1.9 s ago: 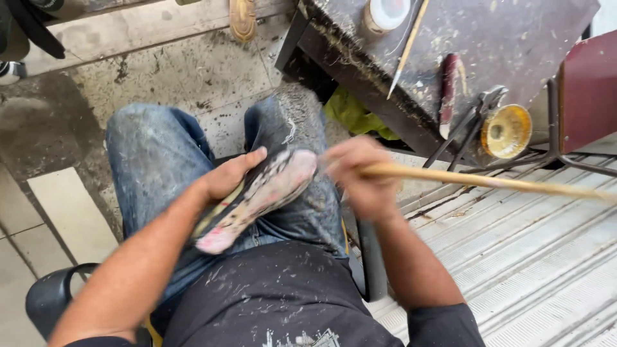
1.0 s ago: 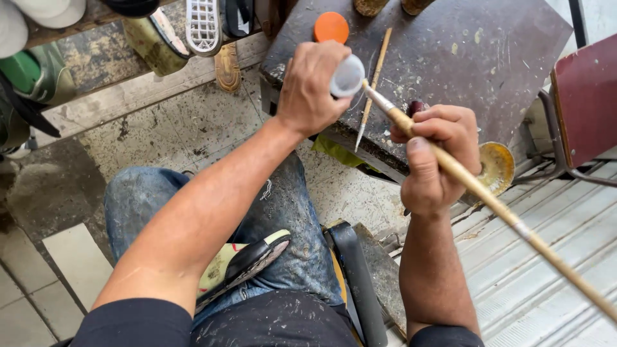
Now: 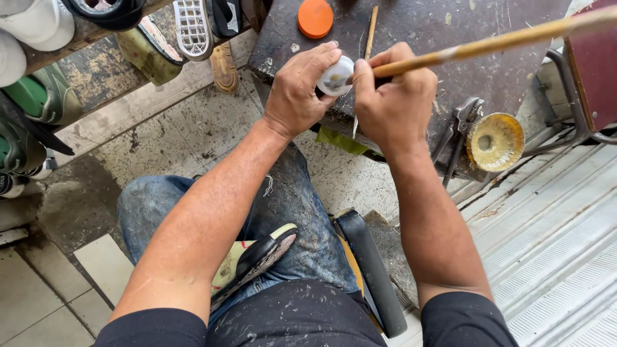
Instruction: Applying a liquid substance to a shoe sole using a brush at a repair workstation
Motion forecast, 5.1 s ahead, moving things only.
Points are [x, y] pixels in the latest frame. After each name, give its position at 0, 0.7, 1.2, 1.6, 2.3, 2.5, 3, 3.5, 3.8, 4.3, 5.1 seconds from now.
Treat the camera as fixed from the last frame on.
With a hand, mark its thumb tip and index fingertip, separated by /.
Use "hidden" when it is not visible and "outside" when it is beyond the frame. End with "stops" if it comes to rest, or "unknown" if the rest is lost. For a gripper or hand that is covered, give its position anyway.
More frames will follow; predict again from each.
yellow-green and black shoe with stripped sole: [247, 262] [247, 262] [247, 262] [247, 262] [247, 262] [247, 262] [247, 262] [247, 262] [247, 262] [247, 262] [238, 287]
long wooden-handled glue brush: [463, 51] [451, 109] [431, 97] [394, 140] [442, 122] [419, 88] [440, 145] [461, 84] [458, 45] [477, 151] [359, 275]
small white plastic glue jar: [335, 77] [332, 72] [331, 73] [332, 71] [330, 75] [332, 77] [334, 78] [334, 73] [334, 77] [324, 61] hidden
left hand: [342, 84]/[339, 52] [338, 88]/[334, 47] [336, 88]/[334, 47] [344, 82]/[335, 45] [345, 85]/[333, 50] [341, 85]/[335, 55] [340, 85]/[332, 53] [342, 85]/[331, 48] [337, 86]/[332, 55] [338, 88]/[310, 35] [248, 258]/[246, 269]
right hand: [362, 62]/[372, 74] [351, 84]/[358, 84] [353, 78]/[356, 81] [350, 81]/[351, 87] [346, 87]/[352, 91] [349, 78]/[360, 79] [364, 90]/[369, 97] [354, 73]/[365, 76] [359, 66]/[367, 68] [469, 133]/[454, 133] [340, 290]/[337, 276]

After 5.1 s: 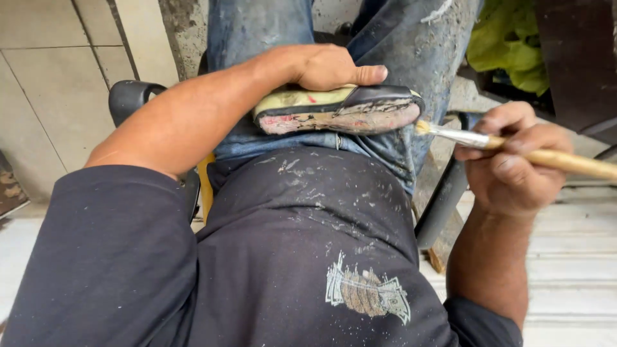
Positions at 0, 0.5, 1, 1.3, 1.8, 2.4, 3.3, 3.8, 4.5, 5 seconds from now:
yellow-green and black shoe with stripped sole: [337, 109] [374, 101] [374, 110] [376, 112] [376, 109] [378, 109] [381, 109] [381, 108] stops
long wooden-handled glue brush: [559, 160] [498, 199] [502, 218] [534, 191] [595, 133] [555, 167] [473, 201] [414, 206] outside [552, 219]
left hand: [387, 76]/[345, 98] [375, 31]/[405, 89] [375, 41]/[389, 94] [383, 44]/[370, 103] [395, 49]/[388, 103] [391, 52]/[384, 92] [380, 48]/[394, 102] [383, 48]/[383, 102] [391, 46]/[406, 81] [394, 34]/[411, 83]
right hand: [504, 166]/[511, 150] [390, 158]/[404, 158] [391, 143]/[398, 150] [416, 122]/[422, 132] [454, 71]/[460, 85] [409, 114]/[416, 129] [364, 173]/[376, 181] [371, 164]/[379, 173] [478, 70]/[487, 97] [381, 168]/[396, 173]

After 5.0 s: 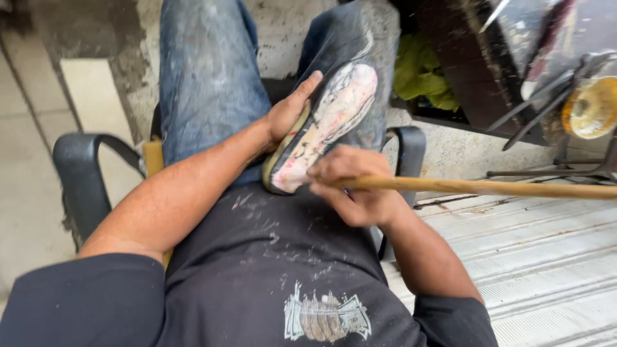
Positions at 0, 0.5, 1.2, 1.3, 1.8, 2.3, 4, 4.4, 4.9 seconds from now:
yellow-green and black shoe with stripped sole: [321, 127] [287, 112] [297, 113] [297, 113] [297, 113] [297, 113] [297, 113] [297, 113] [303, 83]
long wooden-handled glue brush: [463, 187] outside outside outside outside [577, 5] [529, 118] [405, 141] [411, 143]
left hand: [320, 69]/[343, 107] [330, 69]/[301, 95] outside outside outside outside [353, 36]/[347, 2] [245, 157]/[246, 88] [266, 121]/[254, 74]
right hand: [326, 173]/[339, 174] [614, 26]/[616, 28] outside outside outside outside [531, 122]/[523, 115] [339, 143]/[346, 139] [328, 116]/[334, 116]

